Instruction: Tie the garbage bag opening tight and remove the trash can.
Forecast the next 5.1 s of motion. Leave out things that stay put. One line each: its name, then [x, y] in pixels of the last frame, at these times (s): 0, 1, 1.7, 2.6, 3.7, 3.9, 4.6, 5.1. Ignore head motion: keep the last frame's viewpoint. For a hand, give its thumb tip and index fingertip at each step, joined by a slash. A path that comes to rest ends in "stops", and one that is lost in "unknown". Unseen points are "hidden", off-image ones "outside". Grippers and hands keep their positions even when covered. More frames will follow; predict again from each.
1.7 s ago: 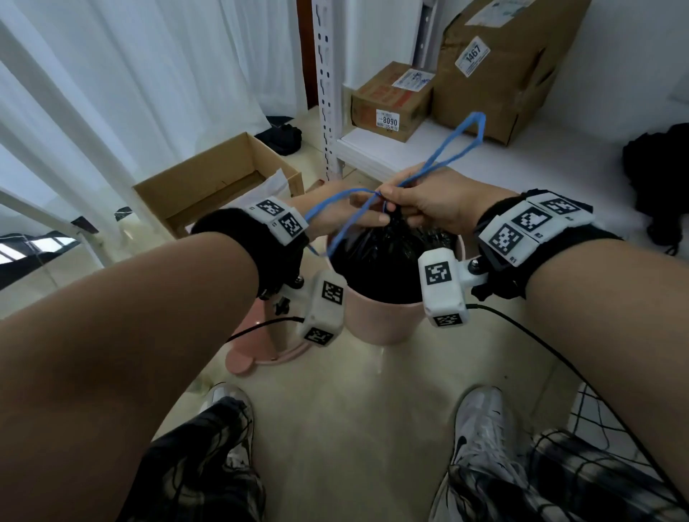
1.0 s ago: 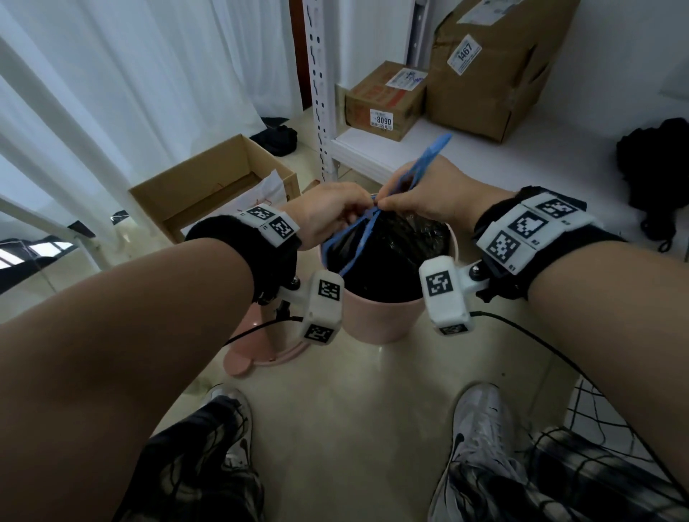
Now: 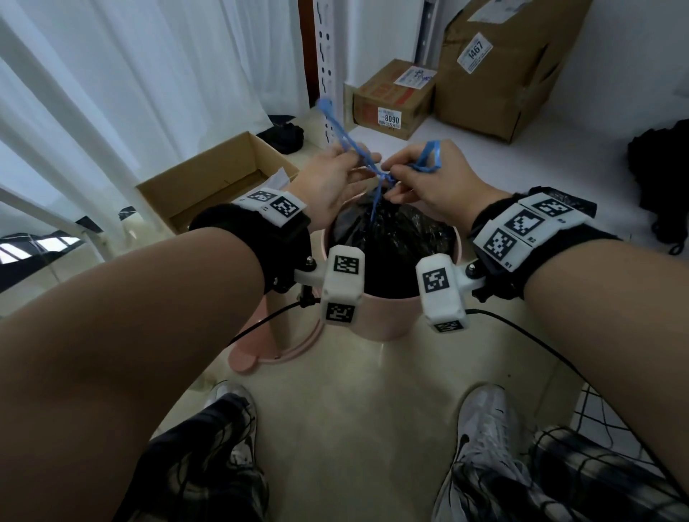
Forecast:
full black garbage bag with blue drawstring: [392, 248] [378, 247] [384, 249] [382, 249] [376, 249] [378, 248] stops
left hand: [359, 150]/[368, 156] [310, 116]/[315, 156] [358, 203]/[334, 218] [374, 171]/[372, 181] [381, 169]/[365, 176] [375, 171]/[352, 198] [375, 205]/[384, 200] [375, 182]/[375, 186]
right hand: [395, 170]/[383, 169] [418, 136]/[415, 150] [420, 131]/[422, 170] [365, 162]/[369, 183] [376, 163]/[371, 198] [381, 162]/[377, 193] [380, 197]/[379, 195] [383, 177]/[384, 170]

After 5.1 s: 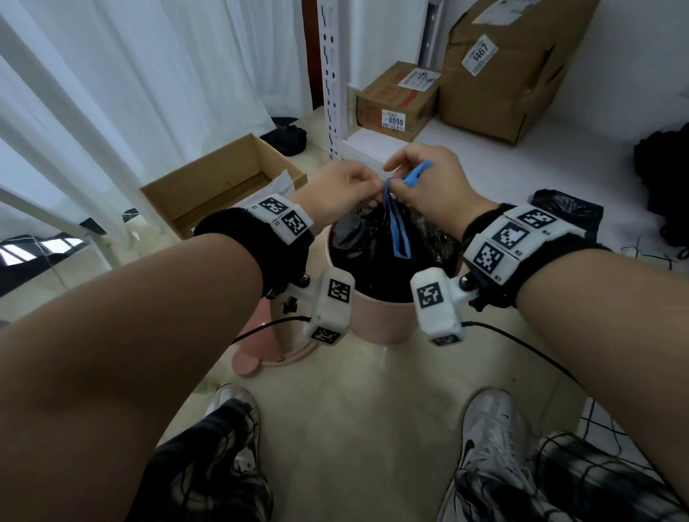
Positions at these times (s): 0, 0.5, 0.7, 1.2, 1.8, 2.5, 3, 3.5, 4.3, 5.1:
full black garbage bag with blue drawstring: [388, 253] [393, 251] [394, 251] [403, 255] [404, 249] [378, 217] [369, 199] [374, 184] [365, 160] [412, 151]
pink trash can: [385, 315] [385, 315] [385, 315] [385, 315] [395, 311] [382, 285] [375, 271] [375, 268] [391, 273] [384, 266]
left hand: [380, 186]/[381, 189] [362, 199]/[358, 203] [361, 198]/[355, 203] [366, 273]/[399, 221] [391, 217]/[386, 216] [356, 181]/[353, 175] [338, 158]/[332, 152] [290, 137]/[286, 132] [264, 87]/[261, 82] [385, 47]/[405, 11]
right hand: [389, 181]/[389, 173] [434, 203]/[432, 205] [448, 205]/[451, 218] [446, 216]/[455, 218] [455, 268]/[450, 240] [432, 224]/[432, 206] [423, 206]/[422, 187] [454, 206]/[456, 190] [444, 217]/[439, 212] [513, 166]/[520, 145]

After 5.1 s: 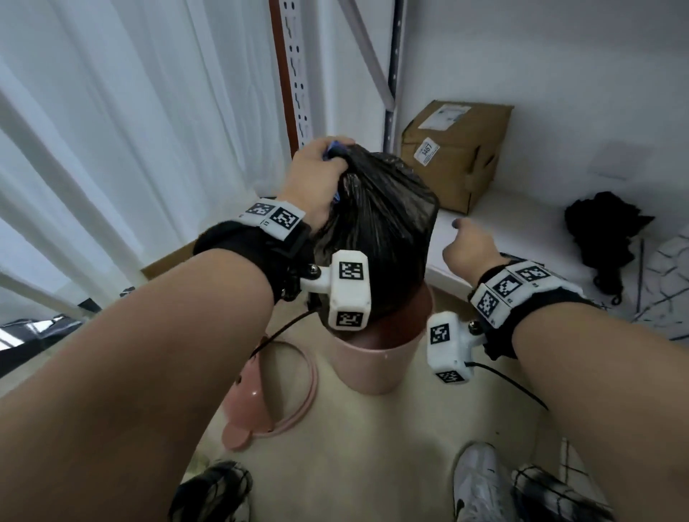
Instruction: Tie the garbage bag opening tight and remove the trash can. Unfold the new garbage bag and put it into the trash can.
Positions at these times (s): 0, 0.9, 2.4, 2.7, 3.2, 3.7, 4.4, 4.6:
full black garbage bag with blue drawstring: [379, 228] [219, 170] [214, 233] [216, 240] stops
new black garbage bag: [517, 269] [517, 269] [517, 269] [517, 269] [515, 274] [467, 264] [338, 272] [352, 280]
left hand: [343, 169]/[355, 146] [152, 95]/[167, 73] [243, 230]/[230, 215] [325, 270]/[316, 253] [417, 264]/[422, 257] [415, 260]/[417, 254] [324, 288]/[329, 226] [320, 243]/[335, 225]
right hand: [454, 241]/[459, 224] [214, 176]/[206, 120] [289, 251]/[284, 226] [391, 294]/[382, 275] [472, 301]/[478, 278] [470, 268]/[475, 258] [339, 225]/[336, 219] [349, 241]/[340, 234]

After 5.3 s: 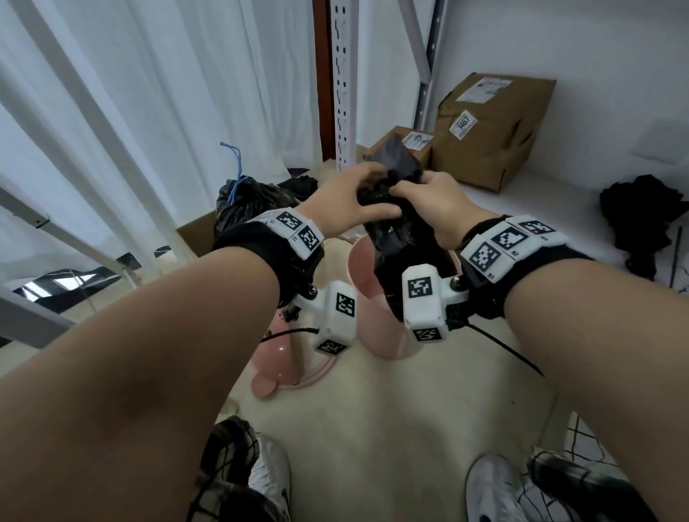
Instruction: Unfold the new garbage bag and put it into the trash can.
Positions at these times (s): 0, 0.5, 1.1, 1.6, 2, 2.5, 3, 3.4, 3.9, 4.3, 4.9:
new black garbage bag: [401, 231] [390, 205] [384, 242] [400, 232] [376, 232] [370, 228] [375, 234] [387, 232] [381, 210] [380, 234] [386, 250]
left hand: [397, 205]/[386, 170] [311, 165]/[309, 166] [357, 156]/[346, 171] [380, 177]/[386, 188] [377, 163]/[381, 166] [371, 163]/[380, 170] [379, 170]/[389, 172] [388, 179]/[385, 168] [334, 147]/[326, 145] [346, 165]/[355, 171] [315, 182]/[327, 176]
right hand: [389, 190]/[384, 186] [439, 214]/[442, 229] [375, 191]/[370, 189] [413, 170]/[410, 164] [365, 186]/[379, 173] [371, 179]/[379, 169] [375, 194]/[378, 169] [387, 174]/[386, 170] [434, 176]/[428, 152] [420, 153]/[413, 166] [429, 177]/[413, 154]

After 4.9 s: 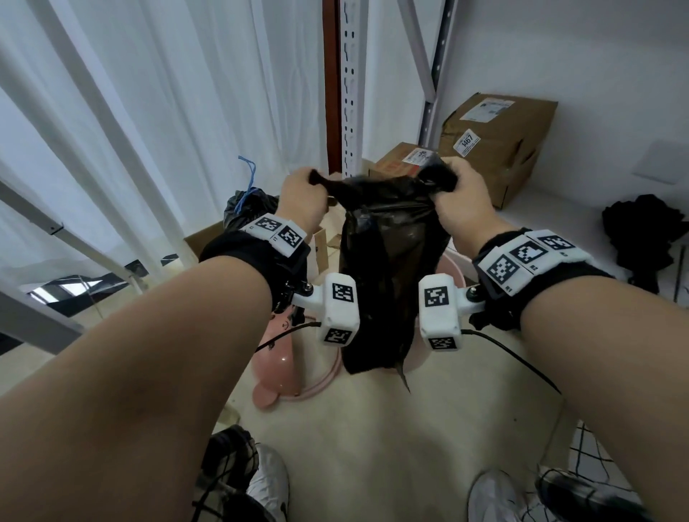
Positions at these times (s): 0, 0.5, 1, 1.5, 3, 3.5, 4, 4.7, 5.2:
new black garbage bag: [390, 264] [409, 245] [398, 269] [412, 242] [382, 256] [380, 255] [378, 267] [401, 258] [374, 268]
left hand: [322, 196]/[334, 191] [394, 164]/[391, 201] [325, 190]/[327, 184] [319, 211]/[317, 217] [317, 193]/[305, 189] [270, 189]/[275, 194] [356, 160]/[363, 164] [311, 193]/[308, 205] [356, 166]/[356, 166]
right hand: [432, 194]/[417, 172] [431, 169]/[434, 162] [396, 215]/[407, 206] [465, 199]/[453, 192] [462, 184]/[473, 168] [465, 224]/[496, 206] [385, 211]/[384, 217] [443, 205]/[449, 204] [371, 236]/[393, 213]

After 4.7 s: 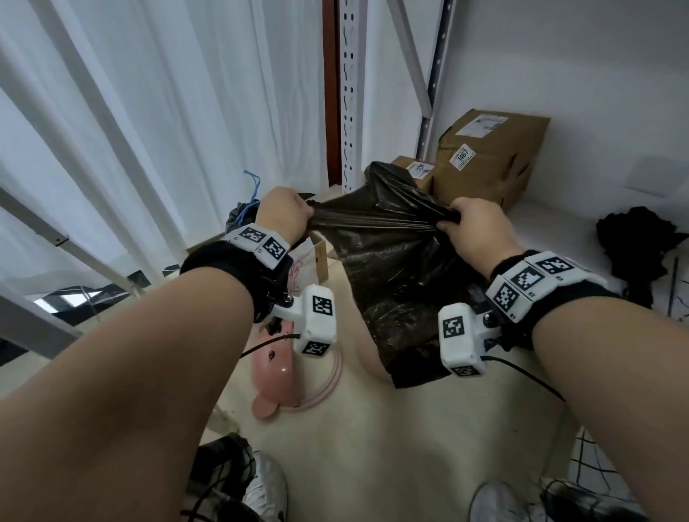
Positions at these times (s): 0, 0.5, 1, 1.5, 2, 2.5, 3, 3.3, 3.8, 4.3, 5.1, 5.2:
new black garbage bag: [398, 269] [372, 279] [354, 281] [359, 272] [354, 280] [349, 293] [352, 301] [354, 296] [369, 280] [375, 278] [383, 282] [382, 284]
left hand: [311, 206]/[308, 218] [354, 181]/[354, 181] [337, 176]/[327, 189] [330, 159]/[317, 178] [344, 163]/[343, 165] [286, 170]/[313, 167] [325, 148]/[307, 160] [354, 199]/[371, 174] [283, 187]/[317, 193] [383, 157]/[358, 197] [353, 230]/[332, 203] [353, 223]/[332, 200]
right hand: [439, 218]/[445, 217] [369, 248]/[390, 226] [419, 194]/[414, 199] [414, 197]/[421, 196] [379, 208]/[395, 194] [403, 237]/[398, 221] [422, 272]/[414, 270] [378, 236]/[384, 186] [442, 225]/[444, 211] [387, 241]/[388, 237] [423, 231]/[425, 233] [425, 232]/[433, 229]

